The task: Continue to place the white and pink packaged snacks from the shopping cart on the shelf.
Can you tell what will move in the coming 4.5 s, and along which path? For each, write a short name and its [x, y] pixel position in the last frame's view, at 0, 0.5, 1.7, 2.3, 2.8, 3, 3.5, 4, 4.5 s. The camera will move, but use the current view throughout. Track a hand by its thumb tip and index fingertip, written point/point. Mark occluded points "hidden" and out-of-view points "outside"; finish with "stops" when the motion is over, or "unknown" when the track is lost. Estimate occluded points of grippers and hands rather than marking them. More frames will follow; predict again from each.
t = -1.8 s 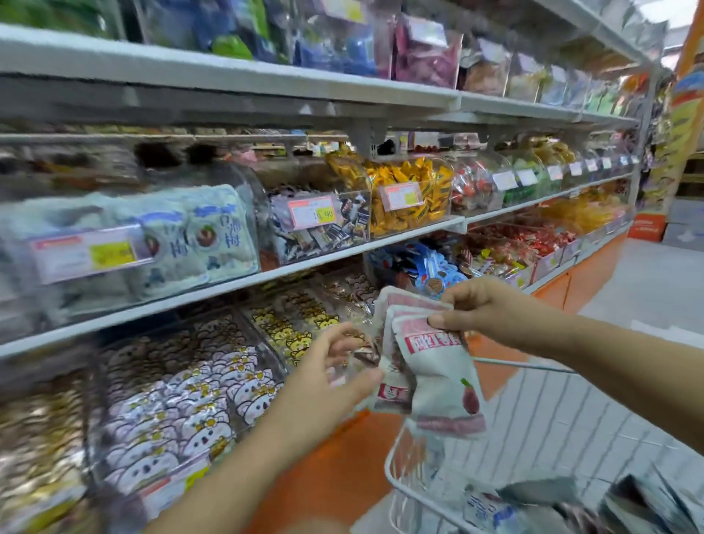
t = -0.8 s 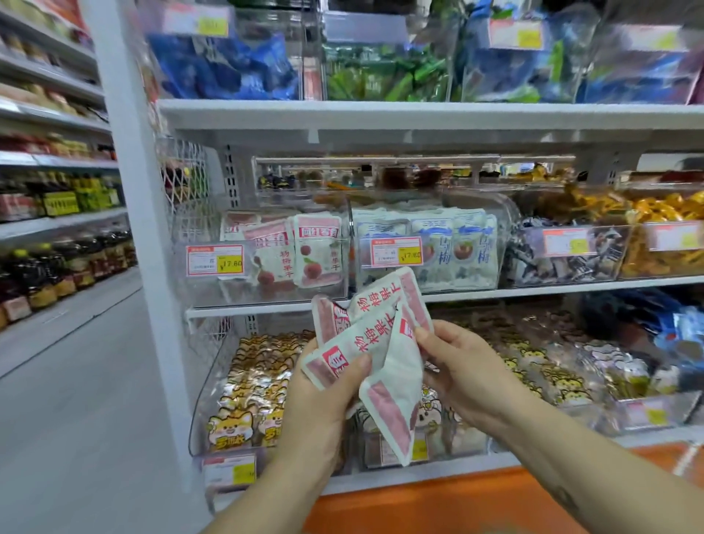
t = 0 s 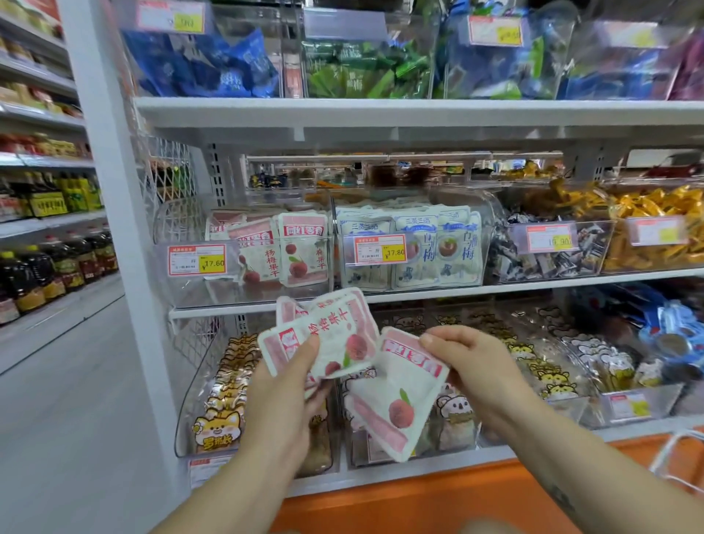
bunch of white and pink snack packets: [347, 358] [368, 380] [343, 371] [331, 328] [263, 234] [233, 169] [219, 222] [226, 242] [234, 253]
left hand: [318, 346]/[315, 337] [385, 388]/[374, 385] [299, 315]/[316, 326] [345, 326]/[328, 330] [264, 248]/[256, 222] [238, 190]/[211, 163] [216, 237]/[190, 162] [207, 249]/[203, 214] [203, 255]/[220, 203]
right hand: [419, 345]/[420, 343] [374, 337]/[374, 334] [343, 362]/[359, 343] [325, 332]/[355, 302] [261, 234]/[266, 208] [230, 189]/[229, 150] [229, 239]/[223, 219] [234, 257]/[235, 215] [268, 267]/[267, 234]

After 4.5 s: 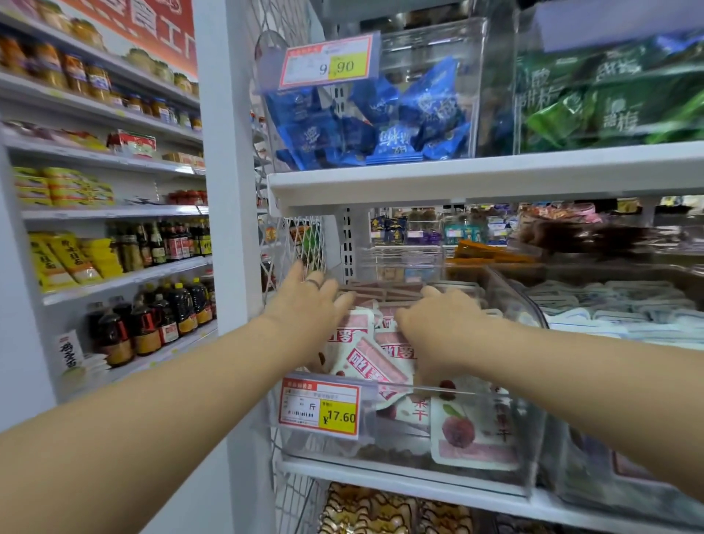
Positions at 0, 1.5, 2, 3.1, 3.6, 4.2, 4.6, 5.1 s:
bunch of white and pink snack packets: [363, 358] [361, 352] [363, 343] [371, 362] [347, 357] [361, 349] [366, 347] [378, 359]
left hand: [326, 356]/[352, 286] [346, 341]/[377, 315] [369, 374]/[342, 321] [383, 378]/[382, 337] [348, 337]/[358, 334] [333, 343]/[354, 324] [346, 335]/[363, 318] [361, 378]/[374, 315]
right hand: [409, 388]/[407, 332] [390, 370]/[423, 339] [396, 381]/[418, 329] [448, 364]/[416, 324] [461, 343]/[419, 322] [463, 351]/[424, 326] [462, 349]/[421, 324] [440, 371]/[418, 321]

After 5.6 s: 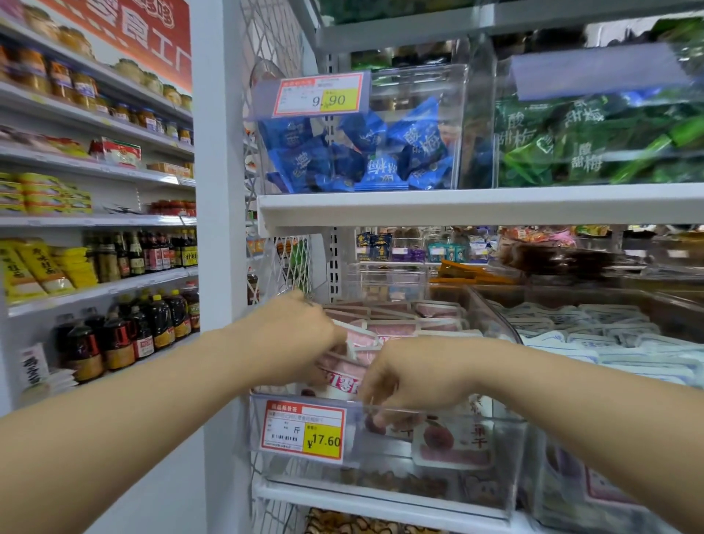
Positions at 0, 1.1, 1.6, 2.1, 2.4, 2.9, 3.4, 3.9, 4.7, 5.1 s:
bunch of white and pink snack packets: [343, 369] [341, 370] [324, 360] [331, 390] [331, 390] [331, 390] [331, 390] [331, 390] hidden hidden
white and pink snack packet: hidden hidden hidden [342, 336] [355, 308] [457, 388] [458, 434] [461, 439] hidden hidden
left hand: [329, 385]/[335, 351] [348, 355]/[334, 349] [325, 331]/[322, 330] [328, 287]/[318, 298] [327, 259]/[317, 272] [437, 338]/[423, 339] [451, 401]/[444, 366] [442, 373]/[438, 342] unknown
right hand: [369, 419]/[357, 416] [379, 400]/[352, 393] [355, 405]/[349, 413] [358, 352]/[375, 363] [371, 328]/[384, 341] [462, 388]/[489, 346] [468, 390]/[465, 350] [463, 376]/[474, 352] unknown

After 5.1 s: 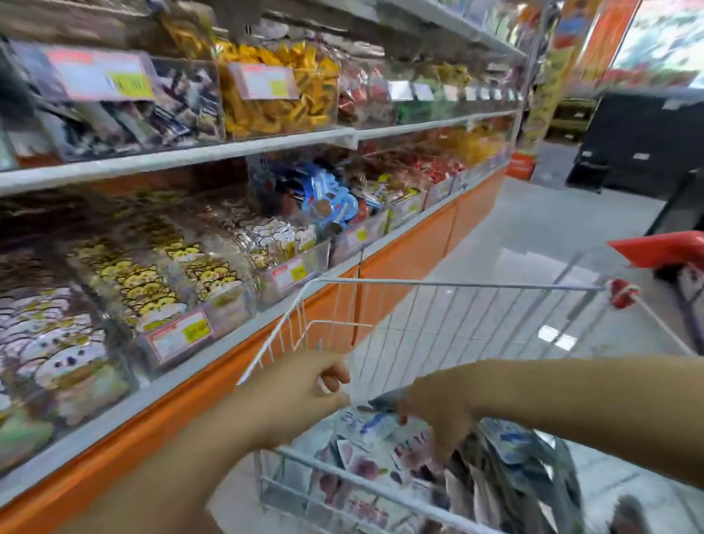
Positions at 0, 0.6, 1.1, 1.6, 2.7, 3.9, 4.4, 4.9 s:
white and pink snack packet: hidden hidden [338, 395] [340, 368] [311, 328] [321, 347] [318, 342] [305, 338]
white and pink snack packet: hidden hidden [407, 452] [407, 452] [357, 348] [362, 322] [350, 315] [335, 336]
white and pink snack packet: hidden hidden [368, 492] [368, 492] [368, 492] [368, 492] [368, 492] [377, 462]
right hand: [427, 455]/[417, 420] [372, 500]/[393, 483] [367, 375]/[337, 374] [365, 348]/[364, 314] [365, 309]/[365, 319] [363, 276]/[349, 310] [415, 496]/[377, 454] [378, 429]/[402, 430]

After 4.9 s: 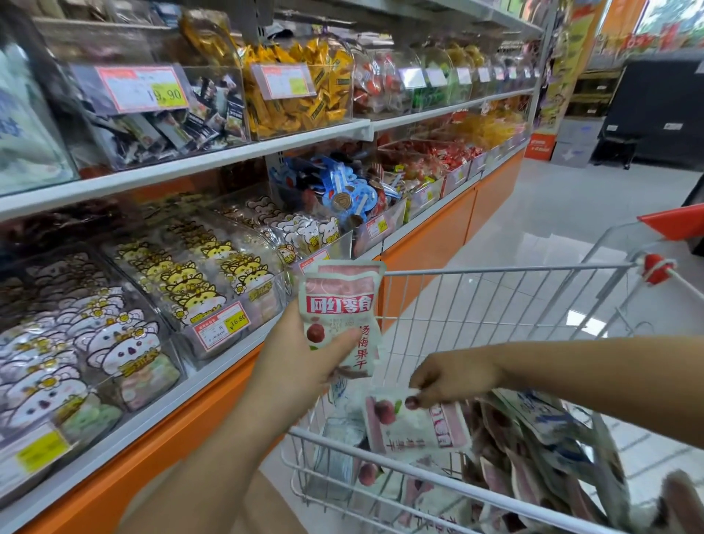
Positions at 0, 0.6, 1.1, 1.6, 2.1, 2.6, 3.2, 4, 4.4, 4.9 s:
white and pink snack packet: [339, 319] [155, 280] hidden hidden hidden hidden hidden hidden hidden hidden
white and pink snack packet: [368, 314] [181, 274] hidden hidden hidden hidden hidden hidden hidden hidden
white and pink snack packet: [416, 424] [251, 247] hidden hidden hidden hidden hidden outside outside hidden
left hand: [353, 335]/[343, 309] [171, 271]/[167, 258] unknown
right hand: [410, 405]/[433, 406] [334, 296]/[329, 252] outside unknown

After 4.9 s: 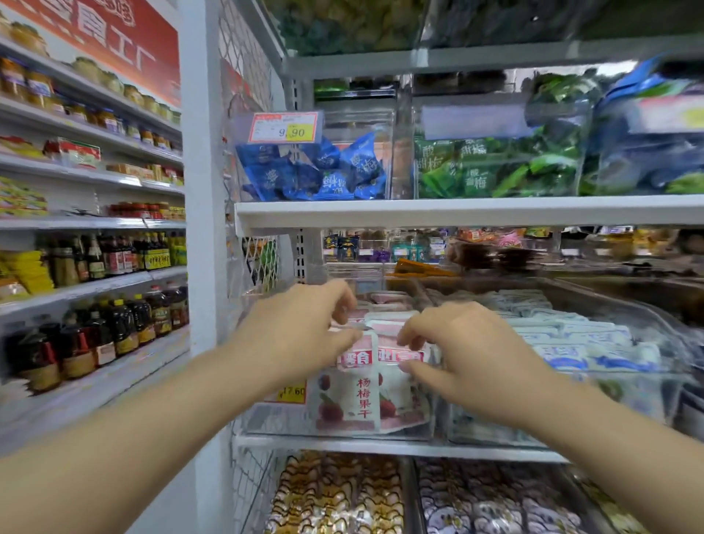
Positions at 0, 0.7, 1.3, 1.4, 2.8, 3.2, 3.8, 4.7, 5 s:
left hand: [365, 331]/[358, 310] outside unknown
right hand: [391, 361]/[389, 342] outside unknown

